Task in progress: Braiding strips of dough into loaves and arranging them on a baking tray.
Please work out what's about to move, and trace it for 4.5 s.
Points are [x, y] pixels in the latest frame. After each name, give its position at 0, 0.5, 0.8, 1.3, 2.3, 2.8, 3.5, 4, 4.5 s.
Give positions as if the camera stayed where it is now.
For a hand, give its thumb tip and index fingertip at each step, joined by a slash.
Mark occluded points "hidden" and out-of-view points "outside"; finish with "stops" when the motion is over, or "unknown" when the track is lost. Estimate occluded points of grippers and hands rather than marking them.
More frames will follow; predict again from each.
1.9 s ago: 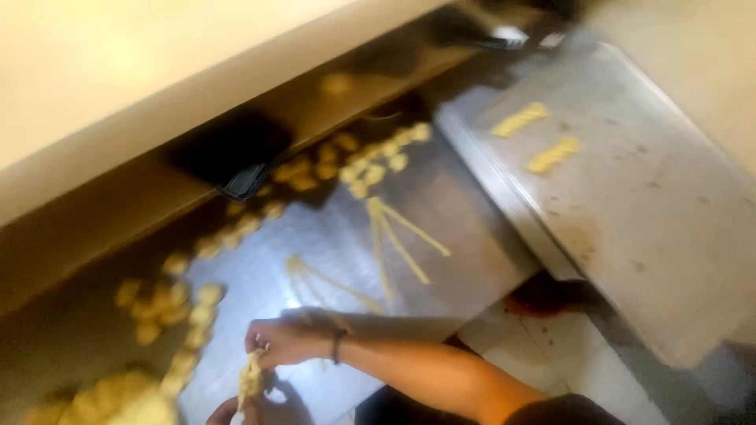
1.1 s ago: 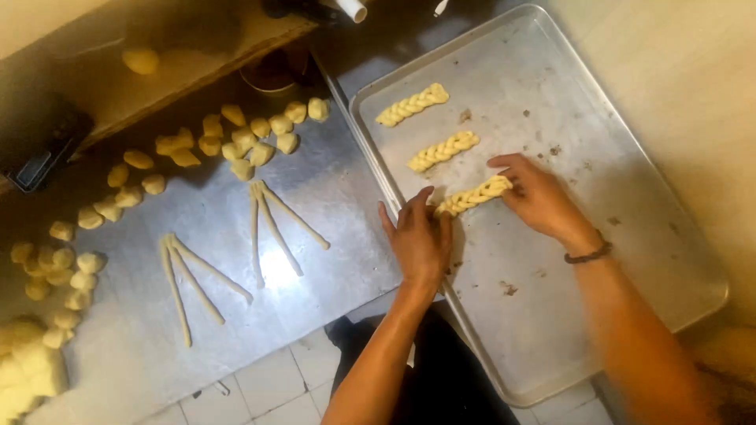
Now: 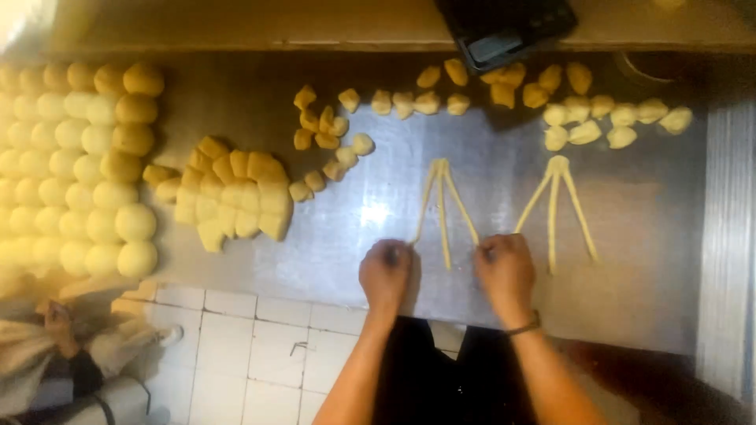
three-strand dough braid: [443, 207] [431, 177] [438, 168] [432, 175] [432, 182] [427, 181] stops
left hand: [401, 247]/[396, 245] [385, 186]/[385, 180] [388, 198]/[386, 182] [421, 199]/[416, 179] [441, 240]/[443, 215] [396, 203]/[396, 195] [404, 212]/[405, 211] [405, 232]/[398, 225] [406, 235]/[412, 217]
right hand: [479, 248]/[489, 244] [453, 246]/[461, 240] [484, 155]/[496, 150] [488, 193]/[494, 175] [463, 193]/[471, 191] [443, 210]/[451, 197] [430, 221]/[436, 212] [419, 230]/[409, 216] [452, 185]/[440, 169]

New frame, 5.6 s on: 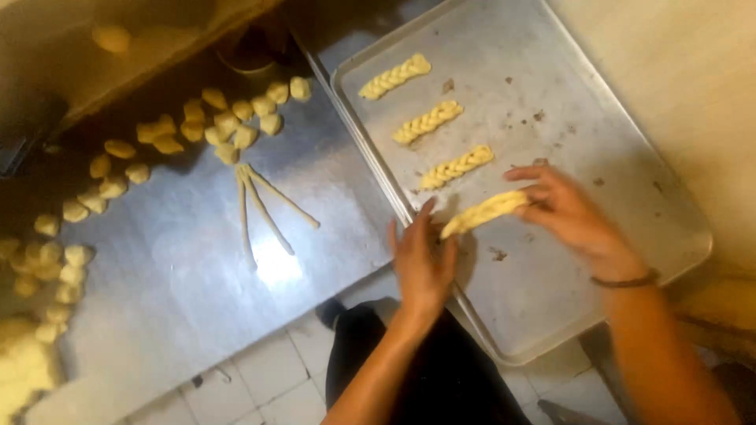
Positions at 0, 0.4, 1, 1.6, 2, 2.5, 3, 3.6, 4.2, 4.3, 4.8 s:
three-strand dough braid: [265, 210] [265, 210] [265, 210] [220, 192] [237, 180] [232, 183] [242, 186] [244, 193] stops
left hand: [451, 240]/[430, 202] [467, 232]/[465, 216] [298, 268]/[279, 252] [167, 210]/[158, 196] [226, 210]/[214, 196] [190, 204]/[180, 191] [202, 223]/[192, 211] [242, 238]/[227, 218] [260, 226]/[248, 212] [275, 243]/[262, 224] [237, 221]/[235, 216]
right hand: [512, 215]/[502, 181] [531, 200]/[516, 183] [457, 199]/[445, 180] [235, 228]/[245, 198] [296, 191]/[302, 184] [225, 230]/[229, 201] [260, 203]/[262, 192] [282, 198]/[285, 189] [283, 206]/[282, 196] [275, 217]/[270, 208] [277, 213]/[278, 204]

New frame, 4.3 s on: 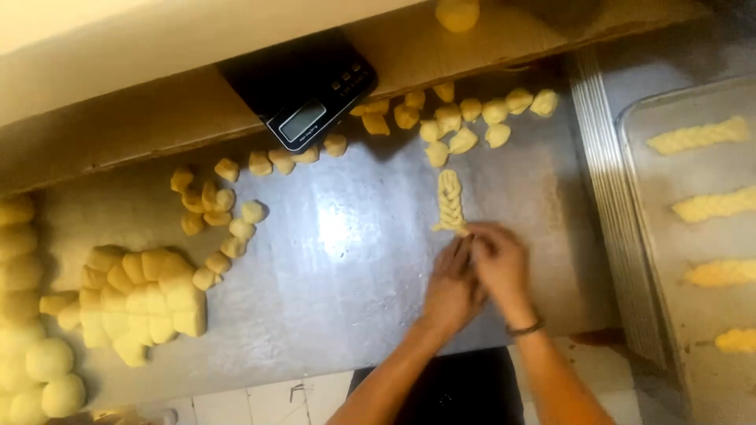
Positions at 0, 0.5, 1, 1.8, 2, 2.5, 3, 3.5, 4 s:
three-strand dough braid: [450, 203] [449, 204] [450, 207] [451, 212] [451, 207] [449, 212] [562, 192] outside outside
left hand: [479, 277]/[472, 251] [437, 235]/[434, 228] [455, 259]/[453, 249] [459, 264]/[456, 242] [458, 267]/[458, 242] [454, 242]/[434, 236] [528, 214]/[510, 182] outside outside
right hand: [474, 242]/[470, 229] [471, 236]/[475, 226] [464, 251]/[456, 236] [495, 208]/[478, 193] [469, 177]/[439, 169] [454, 192]/[443, 187] [603, 192]/[583, 160] outside outside

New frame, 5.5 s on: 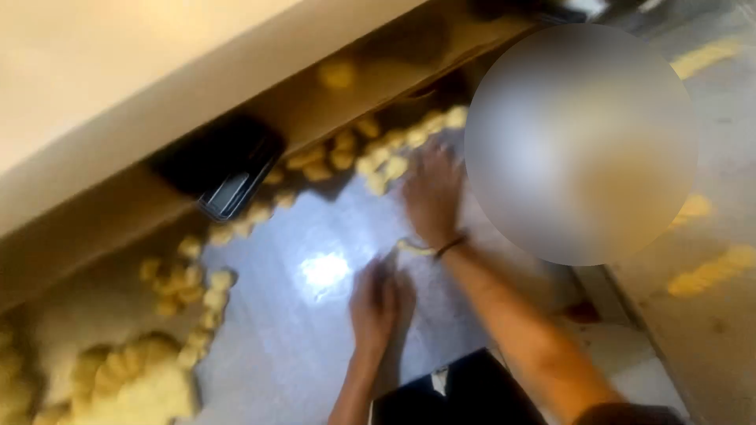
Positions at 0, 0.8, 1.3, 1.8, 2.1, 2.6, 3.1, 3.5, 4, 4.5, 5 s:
small piece of dough: [412, 247] [451, 311] [451, 301] [431, 269] [286, 364] [256, 381] stops
small piece of dough: [201, 337] [201, 337] [201, 337] [201, 337] [201, 337] [208, 344] [400, 348] [399, 344] [367, 282] [409, 345] [365, 293]
left hand: [386, 284]/[376, 260] [451, 326]/[429, 292] [448, 311]/[425, 280] [379, 312]/[367, 283] outside outside/[190, 420] [219, 407]/[180, 405] [315, 371]/[288, 356] [347, 303]/[342, 285] [407, 347]/[380, 324] [324, 341]/[311, 316]
right hand: [404, 199]/[415, 165] [458, 326]/[451, 284] [452, 312]/[449, 263] [457, 243]/[453, 231] [291, 314]/[278, 312] [214, 335]/[182, 315] [401, 370]/[395, 329] [376, 381]/[368, 330] [397, 276]/[375, 258] [405, 354]/[388, 319] [408, 264]/[401, 254]

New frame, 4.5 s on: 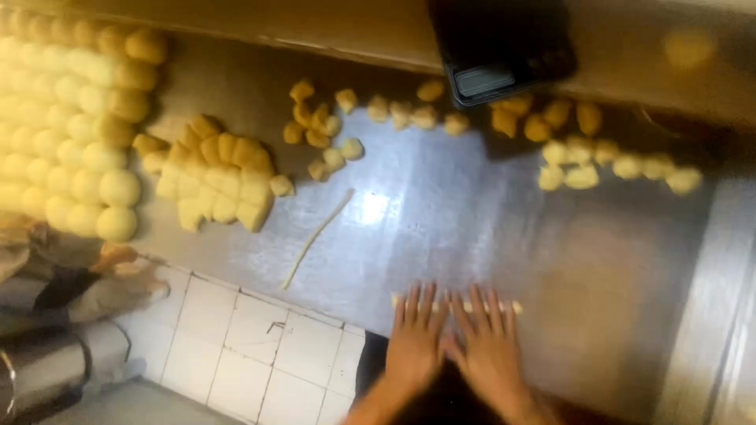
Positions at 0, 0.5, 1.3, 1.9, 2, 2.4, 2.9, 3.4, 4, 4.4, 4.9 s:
small piece of dough: [456, 307] [453, 238] [366, 240] stops
small piece of dough: [281, 185] [281, 185] [281, 185] [467, 293] [464, 313] [472, 328] [493, 258] [479, 332] [491, 260] [328, 241] [334, 245]
left hand: [450, 307]/[443, 272] [388, 246]/[394, 219] [383, 327]/[387, 306] [342, 315]/[334, 293] [357, 313]/[350, 292] [395, 306]/[390, 283] [436, 259]/[449, 244] [474, 330]/[478, 292] [426, 270]/[438, 246] [324, 300]/[310, 282] [308, 277]/[303, 259]
right hand: [448, 311]/[455, 273] [507, 245]/[508, 233] [349, 184]/[338, 178] [412, 328]/[423, 287] [440, 333]/[465, 292] [424, 326]/[450, 285] [529, 284]/[527, 260] [468, 330]/[492, 291] [537, 260]/[535, 249] [348, 203]/[339, 197] [374, 137]/[376, 130]

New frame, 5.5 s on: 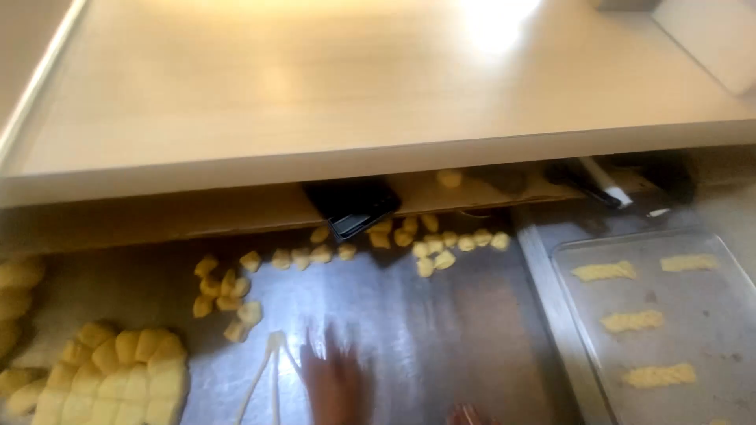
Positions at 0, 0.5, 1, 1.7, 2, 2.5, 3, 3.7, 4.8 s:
small piece of dough: [359, 344] [449, 389] [445, 373] [444, 344] [431, 343] [350, 355] [355, 327] stops
small piece of dough: [249, 313] [249, 313] [249, 313] [249, 313] [249, 313] [249, 313] [255, 318] [460, 327] [470, 368]
left hand: [352, 399]/[333, 368] [381, 386]/[373, 365] [402, 380]/[404, 366] [430, 325]/[417, 299] [385, 369]/[385, 340] outside/[342, 397] [242, 343]/[237, 331] [370, 364]/[350, 338] [467, 361]/[450, 331]
right hand: [438, 395]/[448, 359] [409, 380]/[419, 337] [488, 369]/[475, 359] [441, 319]/[436, 293] [468, 329]/[465, 320] [375, 311]/[356, 302] [276, 310]/[270, 273] outside/[443, 384] [469, 357]/[469, 326]

